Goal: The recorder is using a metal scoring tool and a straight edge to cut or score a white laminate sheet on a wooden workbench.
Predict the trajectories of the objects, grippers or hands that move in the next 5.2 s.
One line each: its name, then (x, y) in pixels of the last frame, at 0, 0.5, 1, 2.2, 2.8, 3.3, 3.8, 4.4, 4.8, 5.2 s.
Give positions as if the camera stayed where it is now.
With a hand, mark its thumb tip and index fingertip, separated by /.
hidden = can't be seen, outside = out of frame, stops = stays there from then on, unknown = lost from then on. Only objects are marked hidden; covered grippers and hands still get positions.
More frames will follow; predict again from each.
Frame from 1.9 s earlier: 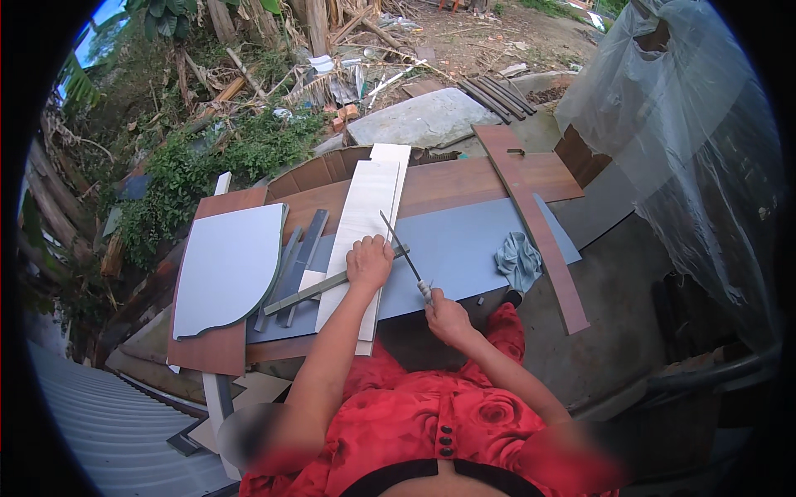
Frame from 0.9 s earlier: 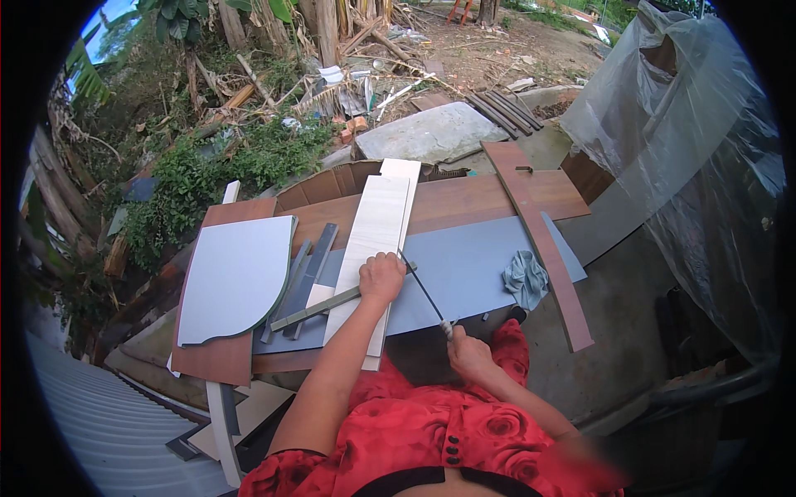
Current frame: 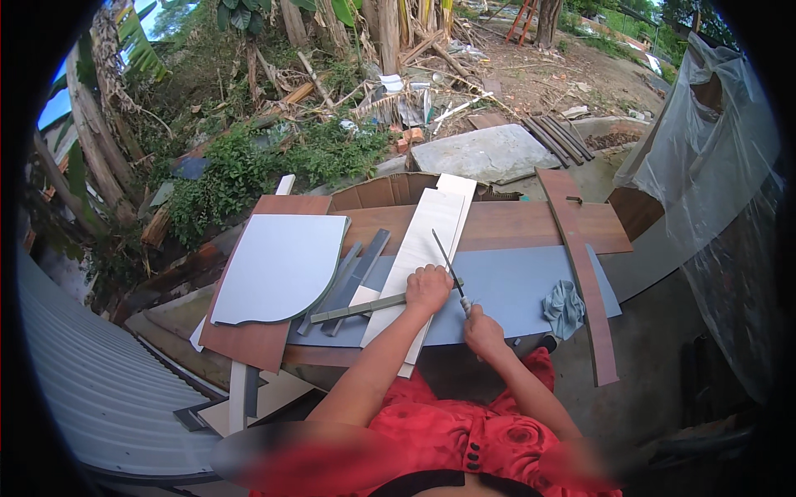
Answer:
thin metal hand file with a pale handle: (455, 280) (465, 300) (478, 324) (480, 325) (480, 324) (467, 300) (461, 280) (461, 282) (480, 319) (469, 304)
right hand: (466, 318)/(474, 315) (478, 342)/(485, 338) (490, 368)/(498, 362) (491, 371)/(499, 366) (489, 368)/(497, 361) (480, 342)/(487, 337) (474, 323)/(481, 319) (475, 327)/(483, 320) (492, 364)/(500, 356) (482, 348)/(490, 340)

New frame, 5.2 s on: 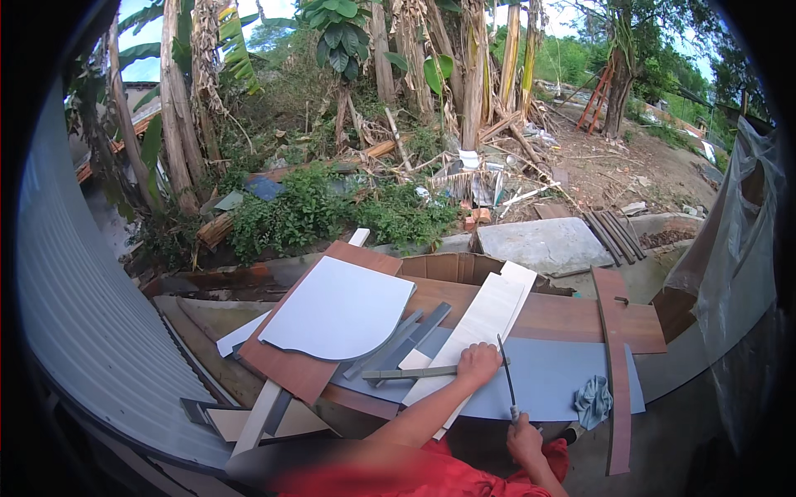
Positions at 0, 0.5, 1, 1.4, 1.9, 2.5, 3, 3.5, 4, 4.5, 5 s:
thin metal hand file with a pale handle: (510, 385) (505, 359) (505, 370) (511, 410) (507, 388) (504, 376) (503, 368) (507, 383) (510, 407) (508, 395) (503, 369)
right hand: (512, 427)/(521, 421) (510, 398)/(516, 394) (510, 412)/(517, 408) (511, 447)/(521, 442) (508, 422)/(514, 418) (508, 415)/(514, 412) (505, 404)/(512, 402) (510, 422)/(516, 418) (509, 446)/(527, 427) (510, 437)/(516, 432) (505, 407)/(511, 403)

